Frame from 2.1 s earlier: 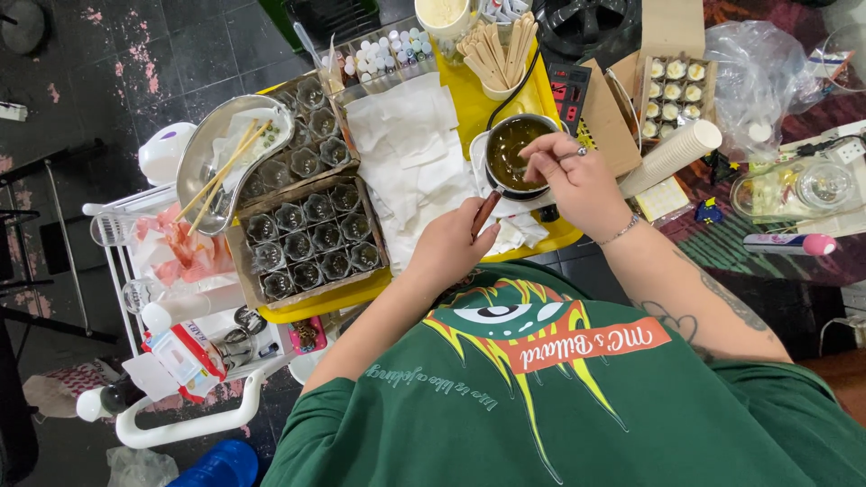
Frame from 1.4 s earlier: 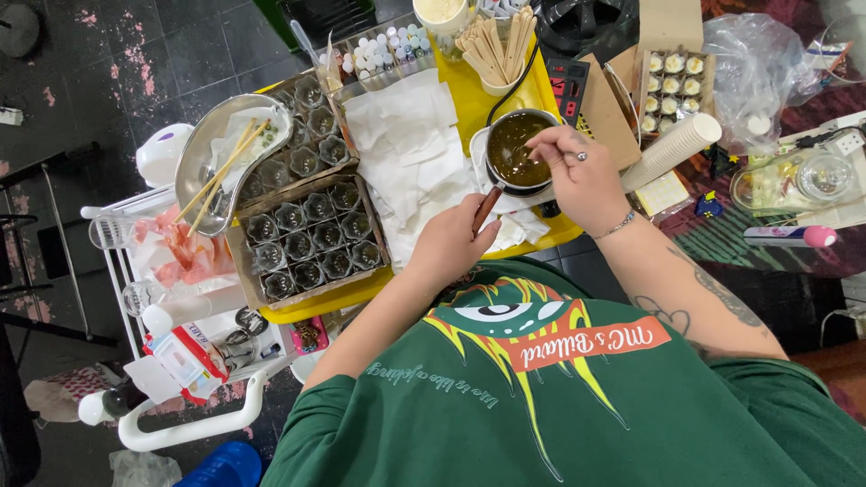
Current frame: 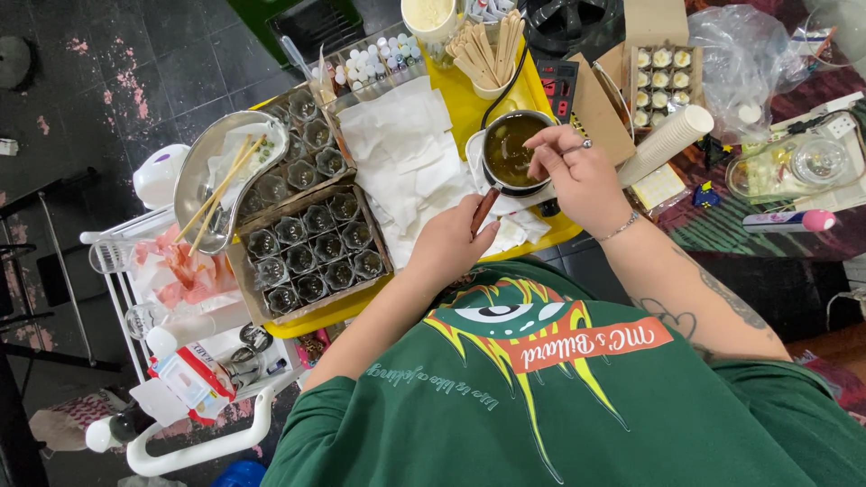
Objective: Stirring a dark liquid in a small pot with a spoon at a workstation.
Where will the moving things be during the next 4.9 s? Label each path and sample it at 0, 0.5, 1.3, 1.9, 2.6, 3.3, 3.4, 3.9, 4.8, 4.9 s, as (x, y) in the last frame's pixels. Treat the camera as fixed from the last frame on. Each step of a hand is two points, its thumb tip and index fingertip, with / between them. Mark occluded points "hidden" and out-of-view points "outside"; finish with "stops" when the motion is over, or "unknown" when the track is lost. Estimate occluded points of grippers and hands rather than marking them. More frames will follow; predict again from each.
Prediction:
metal spoon: (536, 154) (543, 156) (537, 150) (545, 145) (544, 146) (549, 147) (552, 150) (550, 143) (544, 145) (529, 156)
right hand: (542, 150)/(531, 150) (547, 148)/(536, 148) (543, 142)/(533, 143) (554, 139)/(545, 137) (555, 141)/(543, 140) (559, 142)/(545, 141) (557, 142)/(543, 146) (561, 136)/(548, 137) (546, 141)/(534, 143) (537, 144)/(524, 145)

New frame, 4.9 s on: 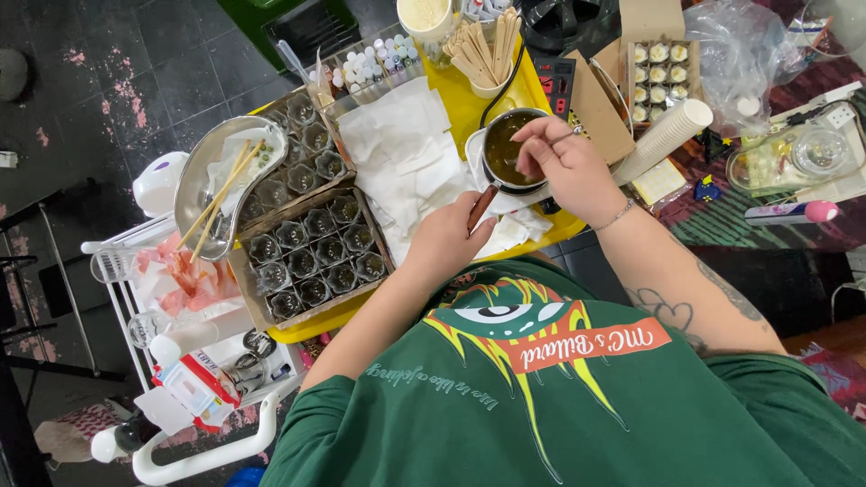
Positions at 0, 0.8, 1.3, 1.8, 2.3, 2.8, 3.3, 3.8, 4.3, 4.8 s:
metal spoon: (525, 154) (520, 158) (535, 151) (538, 147) (524, 152) (538, 157) (572, 129) (572, 139) (536, 146) (543, 134)
right hand: (532, 142)/(520, 143) (530, 144)/(518, 148) (539, 140)/(531, 144) (543, 138)/(534, 138) (532, 144)/(522, 147) (544, 145)/(531, 148) (579, 116)/(570, 114) (568, 126)/(565, 118) (553, 126)/(537, 128) (552, 124)/(538, 131)

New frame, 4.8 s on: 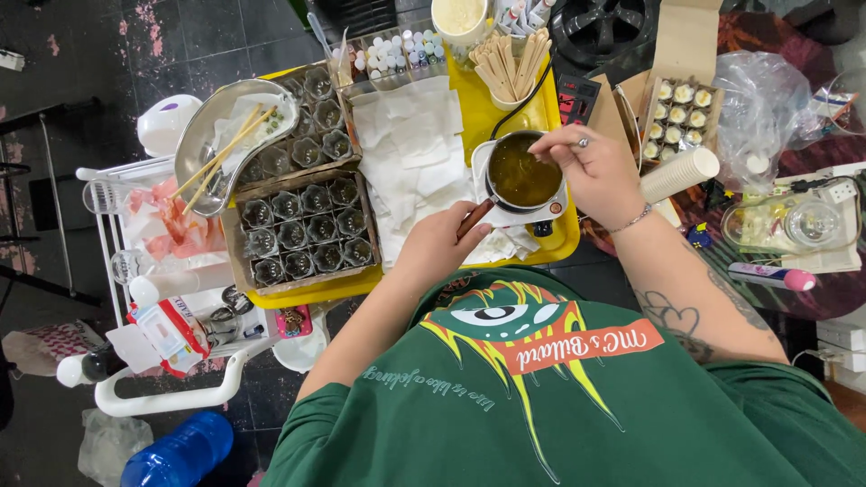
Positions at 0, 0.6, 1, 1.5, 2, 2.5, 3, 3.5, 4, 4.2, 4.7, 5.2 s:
metal spoon: (544, 154) (554, 146) (567, 145) (564, 159) (560, 162) (554, 144) (533, 161) (538, 161) (546, 176) (543, 154) (520, 168) (523, 183)
right hand: (554, 146)/(540, 151) (560, 141)/(548, 145) (580, 131)/(566, 139) (580, 139)/(568, 145) (577, 141)/(567, 147) (571, 138)/(559, 146) (545, 153)/(536, 158) (548, 157)/(539, 159) (548, 172)/(539, 176) (556, 152)/(546, 155) (531, 172)/(520, 168) (533, 186)/(520, 181)

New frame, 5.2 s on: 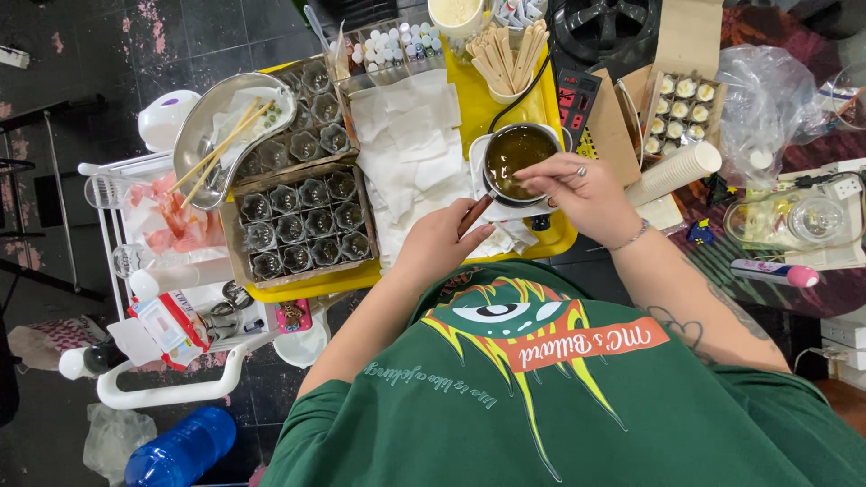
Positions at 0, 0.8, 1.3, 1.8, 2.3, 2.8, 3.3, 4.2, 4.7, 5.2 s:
metal spoon: (525, 179) (531, 160) (530, 166) (540, 170) (548, 165) (547, 153) (534, 161) (534, 166) (525, 171) (535, 192)
right hand: (535, 182)/(522, 177) (547, 162)/(528, 145) (548, 165)/(530, 159) (546, 167)/(529, 158) (552, 161)/(538, 148) (554, 152)/(543, 141) (549, 166)/(535, 155) (544, 176)/(528, 162) (540, 169)/(526, 161) (537, 196)/(530, 196)

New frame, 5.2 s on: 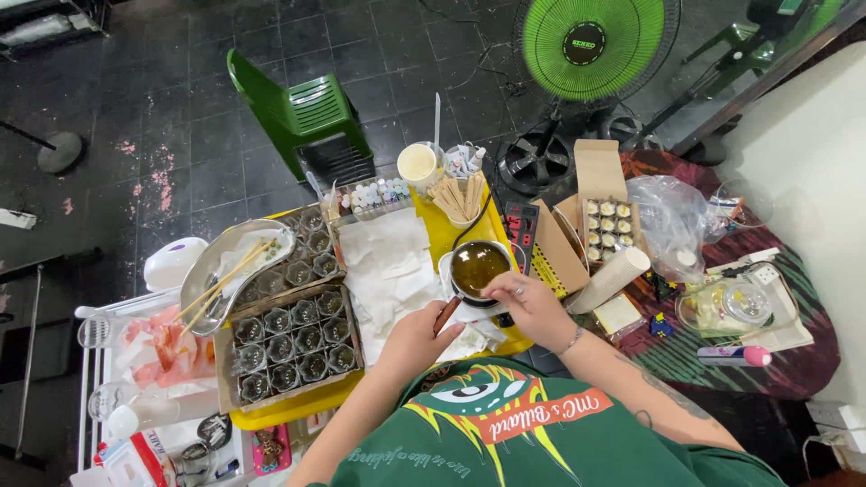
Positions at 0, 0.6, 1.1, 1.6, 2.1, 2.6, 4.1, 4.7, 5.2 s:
metal spoon: (492, 289) (494, 286) (506, 280) (509, 265) (497, 272) (505, 286) (487, 287) (491, 288) (509, 278)
right hand: (495, 293)/(489, 293) (498, 285)/(489, 285) (510, 280)/(499, 278) (515, 268)/(505, 261) (505, 273)/(496, 269) (511, 285)/(500, 280) (496, 292)/(488, 290) (496, 287)/(485, 286) (515, 271)/(502, 270)

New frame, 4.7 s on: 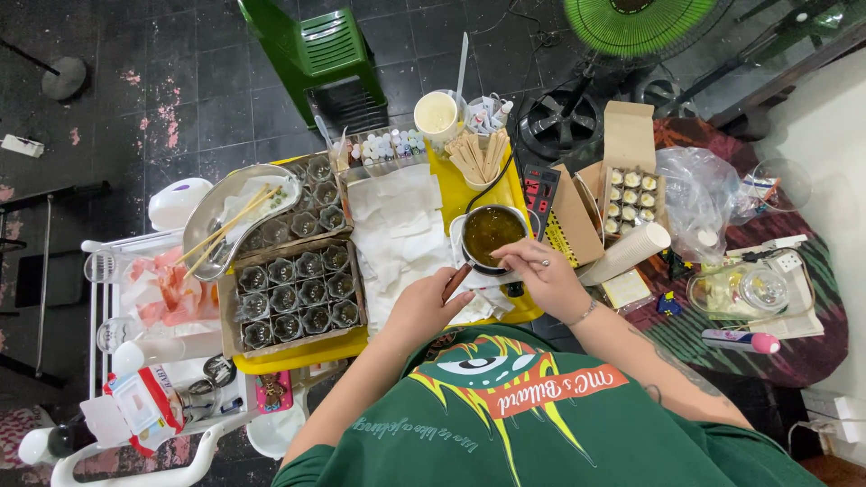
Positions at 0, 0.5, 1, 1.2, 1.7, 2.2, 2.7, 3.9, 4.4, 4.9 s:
metal spoon: (505, 260) (524, 251) (527, 234) (519, 244) (516, 240) (510, 235) (509, 238) (521, 233) (508, 242) (505, 253)
right hand: (509, 260)/(498, 257) (531, 244)/(518, 242) (538, 230)/(526, 226) (526, 243)/(512, 240) (523, 234)/(512, 231) (518, 232)/(508, 228) (516, 234)/(505, 233) (528, 230)/(520, 227) (515, 239)/(508, 237) (511, 248)/(500, 248)

